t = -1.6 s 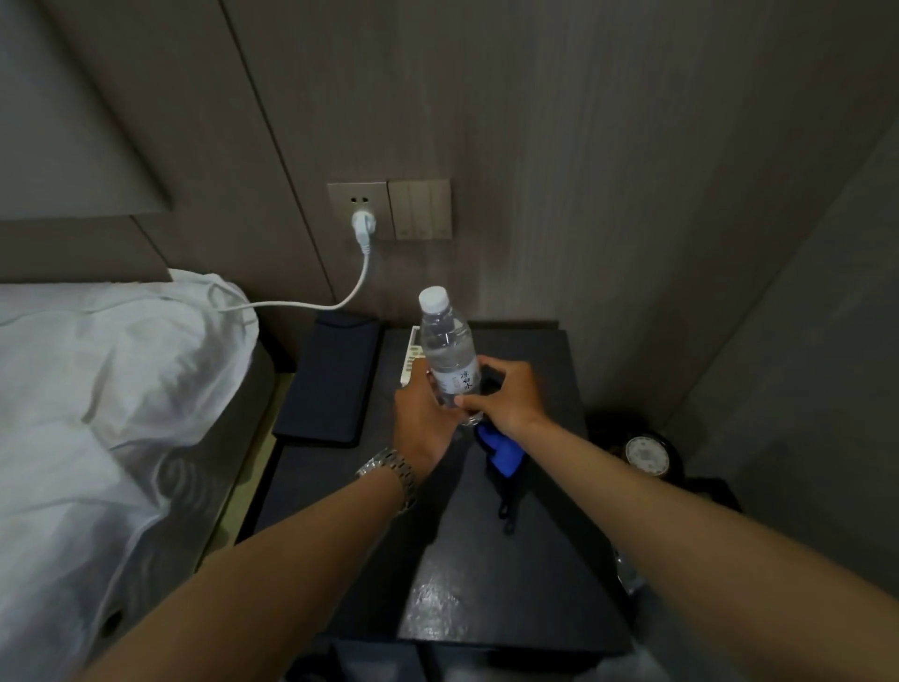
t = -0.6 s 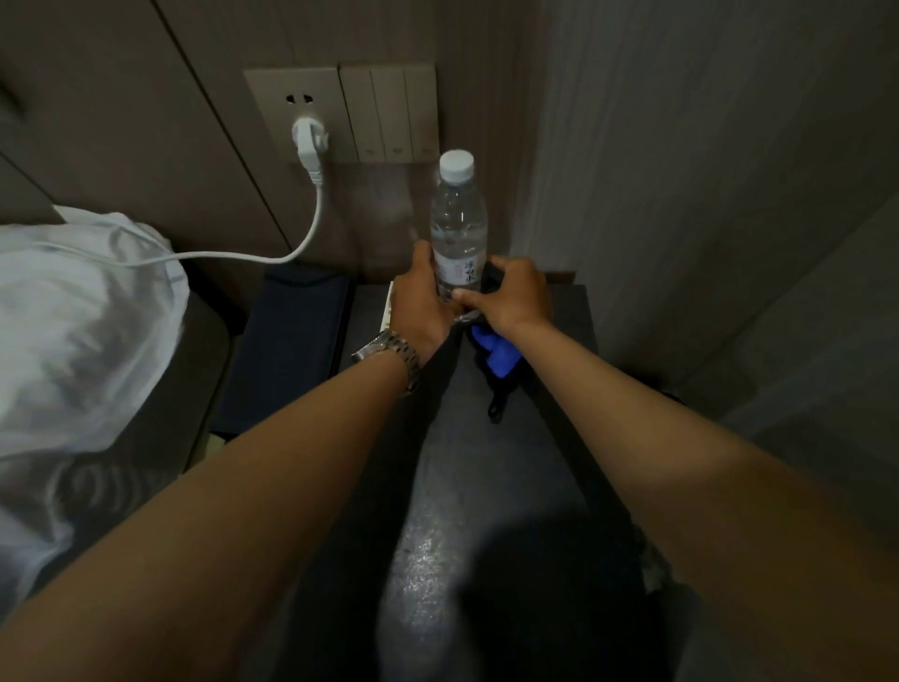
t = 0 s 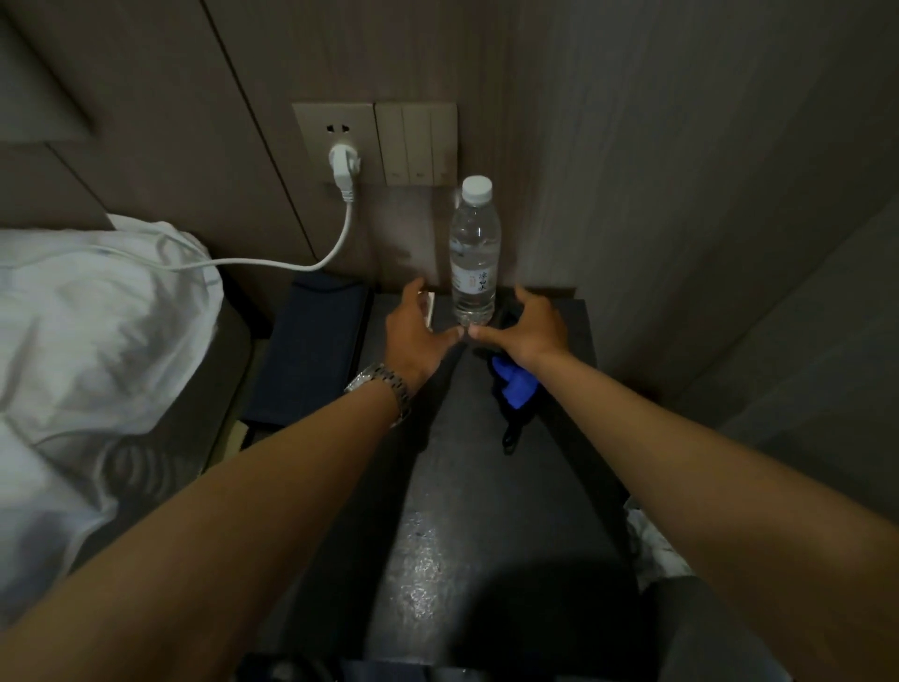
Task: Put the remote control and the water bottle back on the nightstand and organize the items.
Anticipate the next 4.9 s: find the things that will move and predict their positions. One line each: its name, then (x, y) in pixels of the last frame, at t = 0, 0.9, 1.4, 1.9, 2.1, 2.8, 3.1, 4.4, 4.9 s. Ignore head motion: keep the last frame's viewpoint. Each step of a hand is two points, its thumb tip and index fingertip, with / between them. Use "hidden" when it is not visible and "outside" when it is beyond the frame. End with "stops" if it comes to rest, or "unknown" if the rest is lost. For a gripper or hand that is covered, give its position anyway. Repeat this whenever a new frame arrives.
dark gray and blue cloth: (515, 385) (119, 461) outside outside outside (327, 338) (384, 279) (256, 465) (400, 350)
white TV remote with colored buttons: hidden outside outside outside outside (175, 404) (318, 449) (205, 404) (255, 479)
left hand: (465, 331)/(422, 282) (15, 366)/(45, 392) outside outside outside (195, 384)/(266, 371) (325, 389)/(389, 394) (231, 394)/(286, 392) (293, 394)/(326, 407)
right hand: (468, 329)/(515, 289) (32, 374)/(74, 396) outside outside outside (329, 314)/(351, 284) (387, 279)/(373, 267) (309, 526)/(203, 477) (418, 336)/(400, 303)

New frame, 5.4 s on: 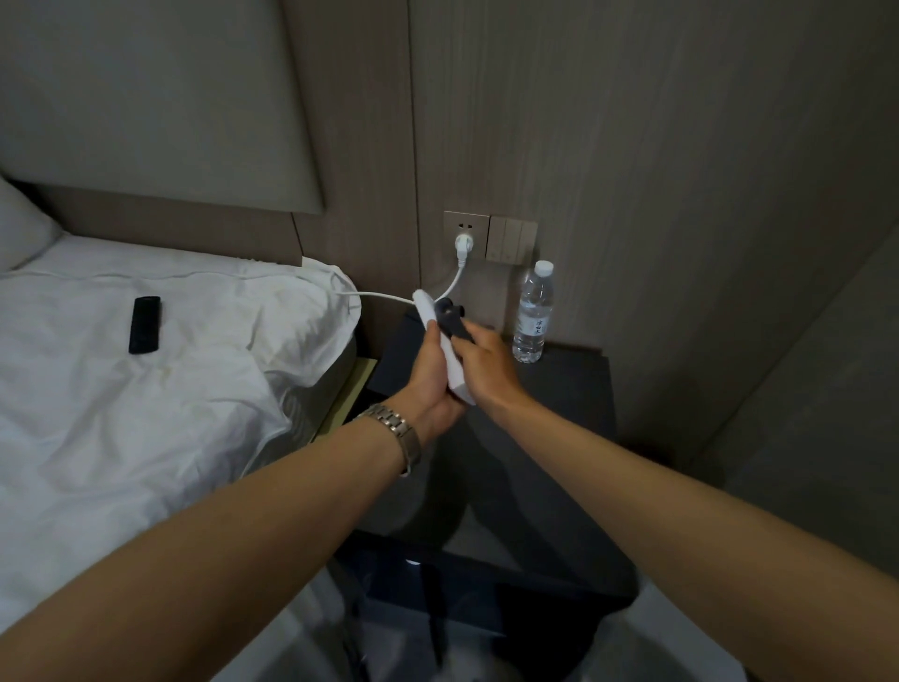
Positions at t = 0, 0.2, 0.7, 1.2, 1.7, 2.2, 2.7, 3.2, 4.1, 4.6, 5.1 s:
dark gray and blue cloth: (452, 322) (439, 332) (434, 381) (468, 453) (458, 430) (464, 438) (466, 436) (424, 435) (193, 387) (197, 382) (307, 380)
white TV remote with colored buttons: (426, 354) (421, 349) (406, 336) (435, 359) (452, 350) stops
slim black remote: (145, 325) (145, 325) (145, 325) (145, 325) (145, 325) (145, 325) (145, 325) (145, 325) (143, 319) (154, 317) (213, 312)
right hand: (451, 335)/(437, 323) (438, 350)/(432, 320) (442, 394)/(421, 370) (444, 377)/(444, 386) (446, 376)/(448, 365) (455, 385)/(448, 383) (452, 375)/(454, 382) (413, 379)/(412, 384) (167, 326)/(173, 346) (174, 312)/(190, 337) (300, 358)/(309, 350)

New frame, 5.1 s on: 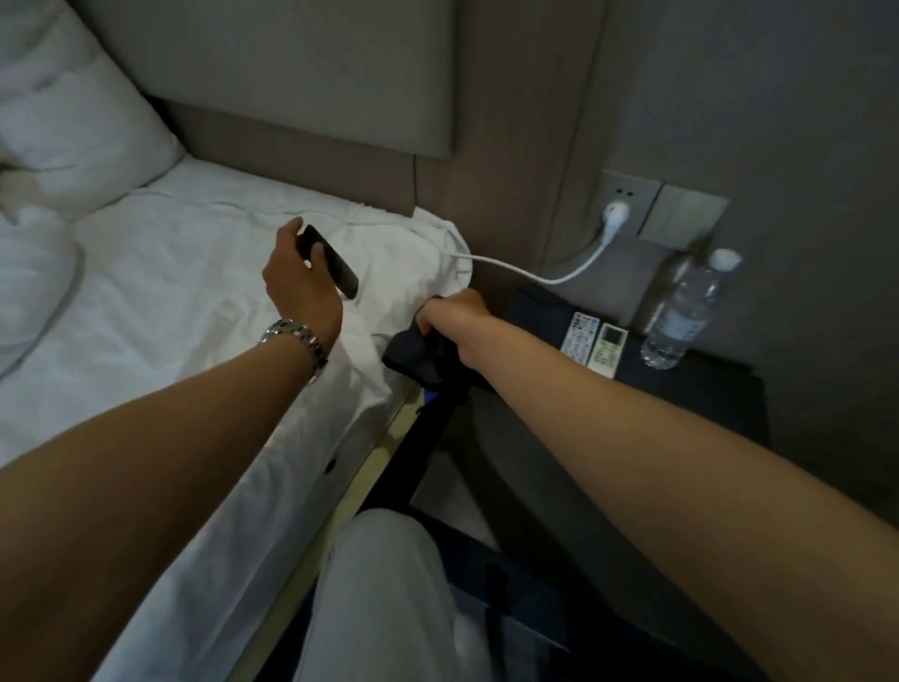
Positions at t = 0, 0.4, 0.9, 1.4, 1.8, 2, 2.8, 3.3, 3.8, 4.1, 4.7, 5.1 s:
dark gray and blue cloth: (424, 357) (586, 339) (693, 364) (645, 395) (653, 458) (644, 484) (627, 397) (598, 458) (601, 485) (642, 512) (653, 410) (669, 422)
white TV remote with colored buttons: (579, 340) (579, 340) (579, 340) (579, 340) (579, 340) (579, 340) (579, 340) (579, 340) (579, 340) (579, 340) (579, 340) (585, 321)
slim black remote: (329, 262) (504, 324) (686, 454) (627, 414) (563, 386) (558, 396) (605, 466) (555, 434) (537, 411) (559, 389) (591, 324) (610, 335)
small cream air conditioner remote: (607, 350) (607, 350) (607, 350) (607, 350) (607, 350) (607, 350) (607, 350) (607, 350) (607, 350) (607, 350) (613, 342) (627, 352)
left hand: (312, 246)/(295, 221) (504, 258)/(505, 274) (682, 388)/(736, 399) (641, 377)/(677, 388) (541, 357)/(579, 358) (528, 370)/(577, 373) (605, 414)/(654, 443) (561, 402)/(606, 421) (524, 370)/(557, 388) (566, 362)/(568, 364) (603, 330)/(590, 311) (608, 345)/(607, 323)
right hand: (422, 331)/(429, 321) (614, 321)/(606, 322) (703, 357)/(684, 343) (647, 400)/(634, 415) (675, 477)/(654, 470) (682, 509)/(663, 499) (630, 398)/(620, 413) (591, 475)/(576, 472) (622, 470)/(616, 486) (612, 429)/(623, 443) (595, 373)/(598, 342) (621, 386)/(621, 350)

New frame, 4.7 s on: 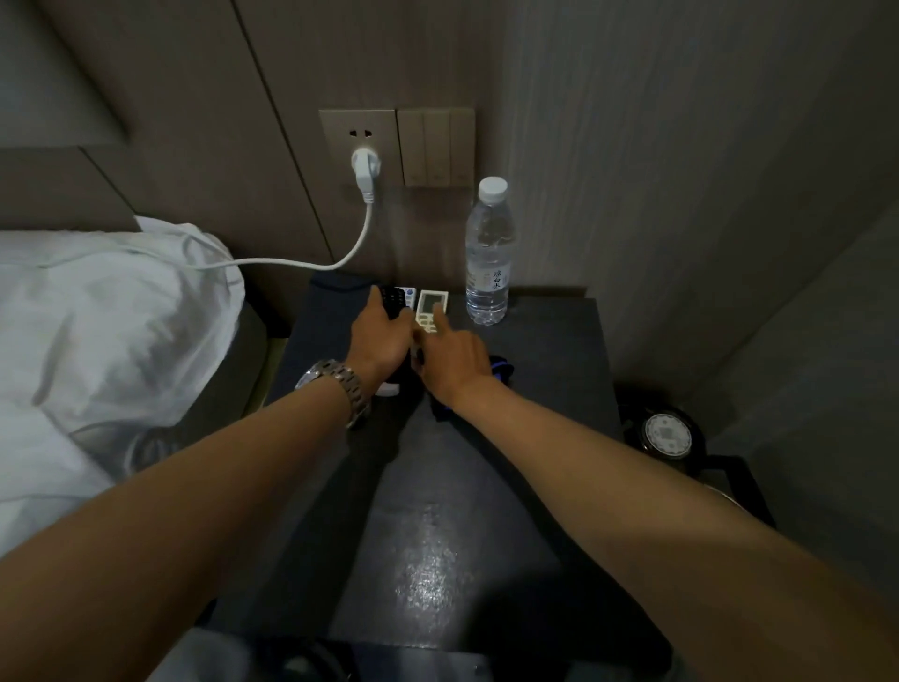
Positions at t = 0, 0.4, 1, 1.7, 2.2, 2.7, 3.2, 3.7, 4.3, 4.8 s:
dark gray and blue cloth: (490, 375) (509, 382) (522, 394) (519, 399) (514, 404) (519, 405) (520, 405) (511, 404) (533, 468) (553, 484)
white TV remote with colored buttons: (406, 298) (398, 294) (391, 314) (399, 299) (393, 331) stops
slim black remote: (393, 302) (426, 304) (431, 300) (432, 308) (430, 295) (430, 297) (429, 294) (426, 336) stops
small cream air conditioner remote: (431, 311) (451, 317) (455, 317) (456, 318) (459, 315) (460, 316) (456, 315) (457, 325) stops
left hand: (404, 308)/(389, 286) (423, 319)/(419, 290) (434, 317)/(430, 305) (430, 324)/(422, 305) (444, 336)/(448, 304) (445, 334)/(446, 304) (448, 337)/(450, 303) (507, 353)/(517, 353) (496, 417)/(496, 413) (568, 512)/(571, 486)
right hand: (417, 356)/(414, 318) (450, 360)/(441, 319) (465, 372)/(451, 320) (460, 355)/(455, 317) (454, 363)/(458, 328) (459, 369)/(460, 333) (453, 356)/(469, 305) (537, 341)/(524, 329) (583, 469)/(549, 399) (579, 510)/(553, 396)

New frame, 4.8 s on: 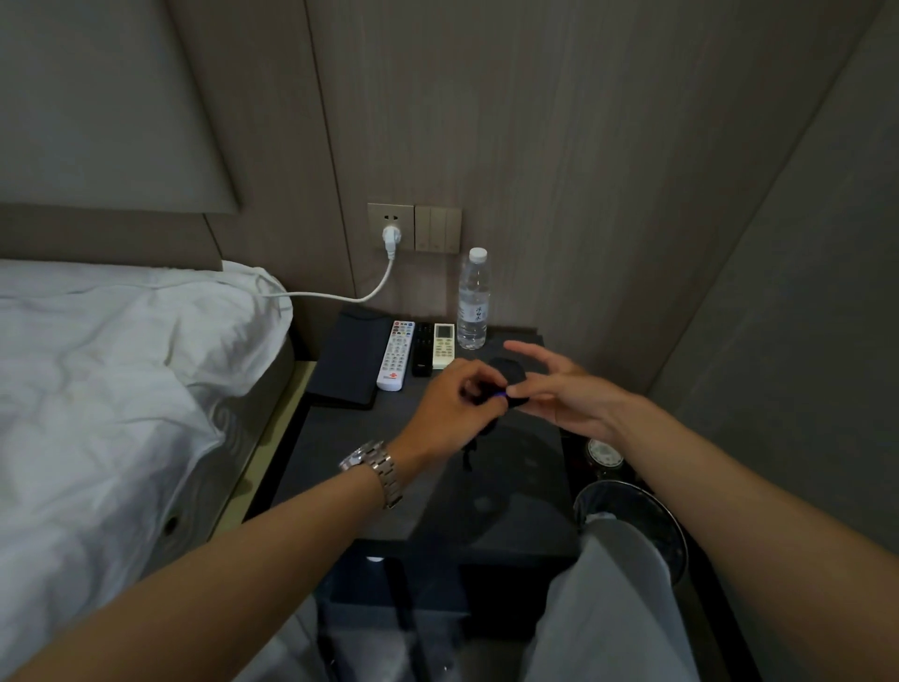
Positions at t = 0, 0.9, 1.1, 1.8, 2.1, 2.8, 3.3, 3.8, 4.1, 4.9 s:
dark gray and blue cloth: (496, 388) (486, 436) (475, 438) (471, 434) (462, 450) (471, 428) (469, 431) (472, 413) (476, 432) (500, 447)
left hand: (503, 399)/(504, 384) (488, 406)/(487, 412) (462, 390)/(461, 401) (424, 429)/(430, 421) (463, 422)/(446, 420) (436, 387)/(473, 428) (443, 398)/(450, 399) (449, 424)/(437, 385) (449, 427)/(447, 407) (484, 463)/(468, 418)
right hand: (508, 397)/(498, 349) (480, 447)/(472, 382) (503, 438)/(485, 393) (536, 415)/(528, 411) (512, 474)/(487, 438) (475, 387)/(462, 381) (493, 413)/(478, 394) (506, 420)/(500, 385) (505, 413)/(506, 395) (522, 412)/(521, 408)

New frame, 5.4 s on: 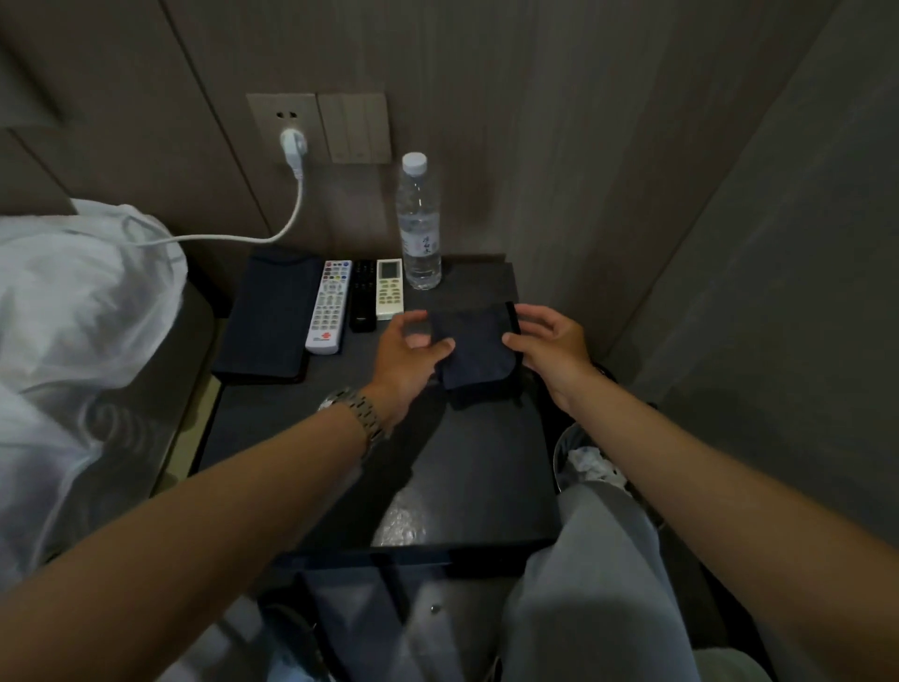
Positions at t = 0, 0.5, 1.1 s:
dark gray and blue cloth: (475, 346) (478, 291) (475, 272)
left hand: (453, 345)/(430, 320) (459, 291)/(449, 258) (479, 314)/(470, 282)
right hand: (504, 340)/(510, 312) (499, 288)/(505, 269) (478, 299)/(482, 279)

